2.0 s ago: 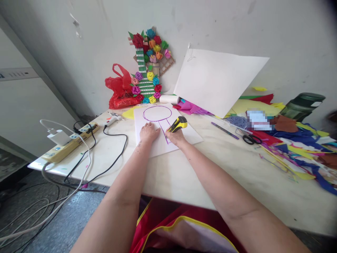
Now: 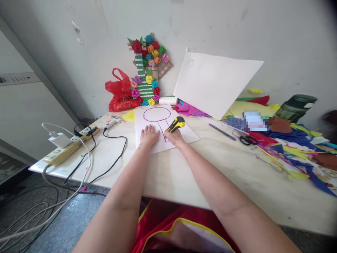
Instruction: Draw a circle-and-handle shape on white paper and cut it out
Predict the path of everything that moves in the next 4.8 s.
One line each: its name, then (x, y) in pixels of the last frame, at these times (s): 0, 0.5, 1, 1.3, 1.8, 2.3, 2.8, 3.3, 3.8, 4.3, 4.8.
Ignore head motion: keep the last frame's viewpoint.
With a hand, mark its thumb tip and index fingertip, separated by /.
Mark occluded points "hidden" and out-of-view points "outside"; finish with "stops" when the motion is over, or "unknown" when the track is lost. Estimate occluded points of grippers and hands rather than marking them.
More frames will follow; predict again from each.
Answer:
yellow and black utility knife: (176, 124) (176, 126) (177, 127) (177, 127) (177, 126) (177, 126) (176, 126) (175, 125) (175, 125) (182, 120) (194, 127)
right hand: (165, 132)/(165, 134) (165, 133)/(166, 133) (165, 133)/(166, 133) (166, 134)/(165, 134) (166, 134)/(165, 134) (165, 134)/(166, 136) (165, 134)/(165, 136) (165, 135)/(165, 137) (165, 135)/(165, 137) (168, 130)/(167, 131) (186, 124)/(185, 122)

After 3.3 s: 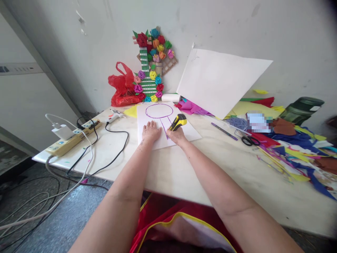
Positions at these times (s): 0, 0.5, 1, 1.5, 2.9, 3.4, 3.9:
yellow and black utility knife: (178, 122) (178, 122) (185, 117) (196, 125) hidden hidden (197, 127)
white sheet with purple circle-and-handle drawing: (164, 124) (164, 124) (164, 124) (164, 123) (163, 125) (164, 122) (161, 110)
right hand: (167, 131)/(167, 133) (167, 131)/(167, 133) (171, 127)/(170, 128) (189, 122)/(188, 120) unknown

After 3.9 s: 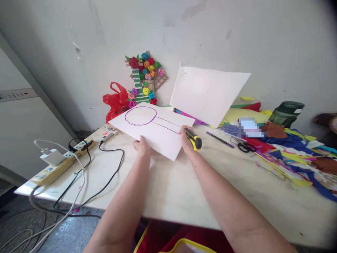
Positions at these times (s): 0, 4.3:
white sheet with purple circle-and-handle drawing: (155, 125) (176, 147)
left hand: (142, 136)/(141, 138) (170, 143)/(165, 137)

